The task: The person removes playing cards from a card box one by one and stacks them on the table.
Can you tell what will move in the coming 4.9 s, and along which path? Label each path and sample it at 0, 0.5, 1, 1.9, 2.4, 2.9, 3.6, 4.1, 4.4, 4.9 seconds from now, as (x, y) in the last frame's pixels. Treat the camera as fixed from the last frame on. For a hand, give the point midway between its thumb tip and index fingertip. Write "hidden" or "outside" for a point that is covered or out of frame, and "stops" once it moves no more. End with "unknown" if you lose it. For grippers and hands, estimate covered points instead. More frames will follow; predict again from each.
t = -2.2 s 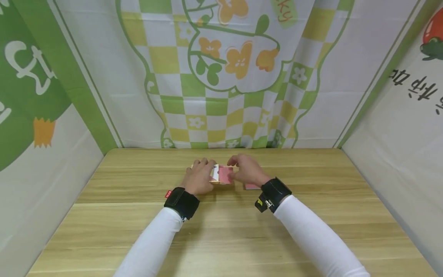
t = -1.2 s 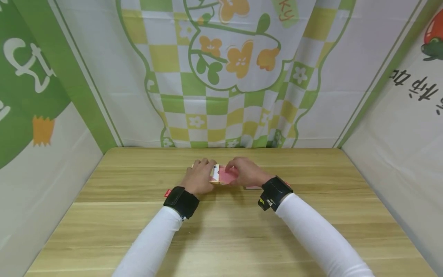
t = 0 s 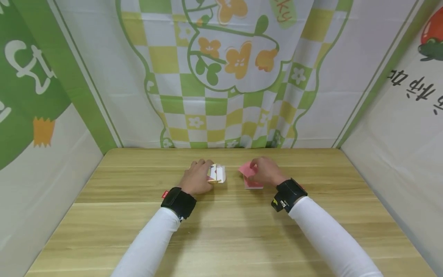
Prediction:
red-backed playing card: (248, 170) (251, 171) (249, 172) (247, 173) (247, 173) (247, 174) (251, 180) stops
right hand: (243, 172) (245, 172) (243, 174) (243, 174) (243, 176) (243, 176) (237, 170) (221, 169) (220, 173) (218, 176)

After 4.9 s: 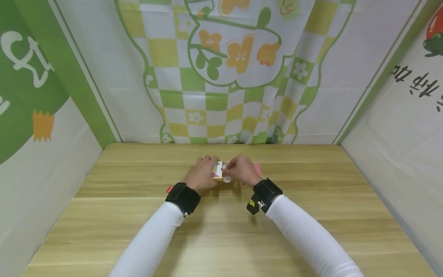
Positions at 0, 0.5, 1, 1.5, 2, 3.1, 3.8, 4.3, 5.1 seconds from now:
red-backed playing card: hidden (225, 171) (230, 172) (228, 171) (229, 172) (245, 170) (252, 167) (252, 170) (251, 172)
right hand: (218, 172) (223, 171) (227, 168) (219, 172) (219, 173) (239, 172) (246, 170) (243, 172) (243, 174)

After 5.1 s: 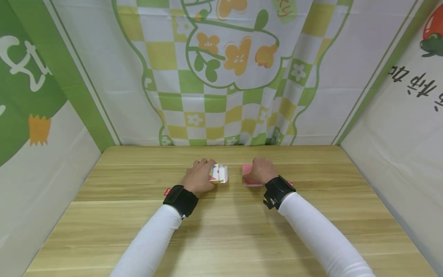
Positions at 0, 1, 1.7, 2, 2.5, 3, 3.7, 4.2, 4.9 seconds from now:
right hand: (242, 175) (242, 175) (238, 168) (221, 167) (219, 173) (219, 174) (228, 173) (220, 174) (227, 176)

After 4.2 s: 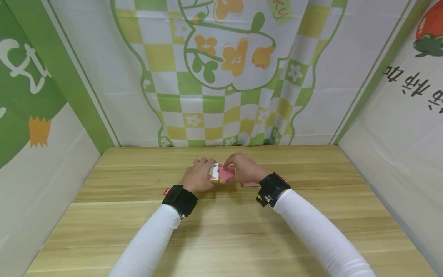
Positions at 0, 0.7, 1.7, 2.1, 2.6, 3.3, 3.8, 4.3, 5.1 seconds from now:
red-backed playing card: (226, 173) (228, 173) (245, 166) (246, 168) (247, 171) stops
right hand: (219, 175) (226, 176) (242, 169) (242, 171) stops

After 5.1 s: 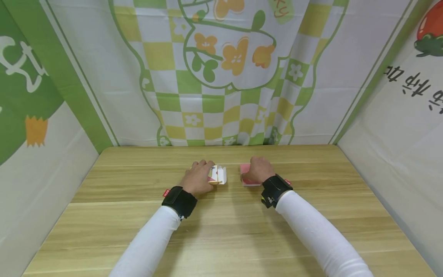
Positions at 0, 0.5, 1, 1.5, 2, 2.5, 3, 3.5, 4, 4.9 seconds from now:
right hand: (240, 174) (240, 173) (221, 165) (218, 173) (219, 174) (220, 175) (224, 175) (228, 176) (221, 172) (225, 178)

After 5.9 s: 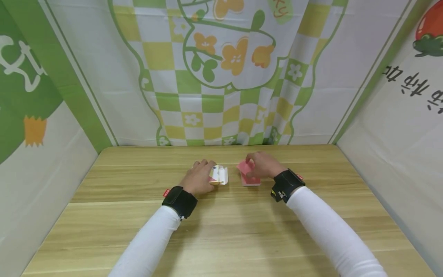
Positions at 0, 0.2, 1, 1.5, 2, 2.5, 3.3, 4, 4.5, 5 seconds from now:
white and yellow card box: (215, 174) (215, 173) (215, 174) (215, 174) (215, 175) (215, 175) (215, 176) (215, 171) (213, 168) (208, 162)
left hand: (208, 174) (209, 175) (209, 175) (209, 175) (209, 175) (209, 176) (209, 176) (213, 172) (210, 168) (204, 162)

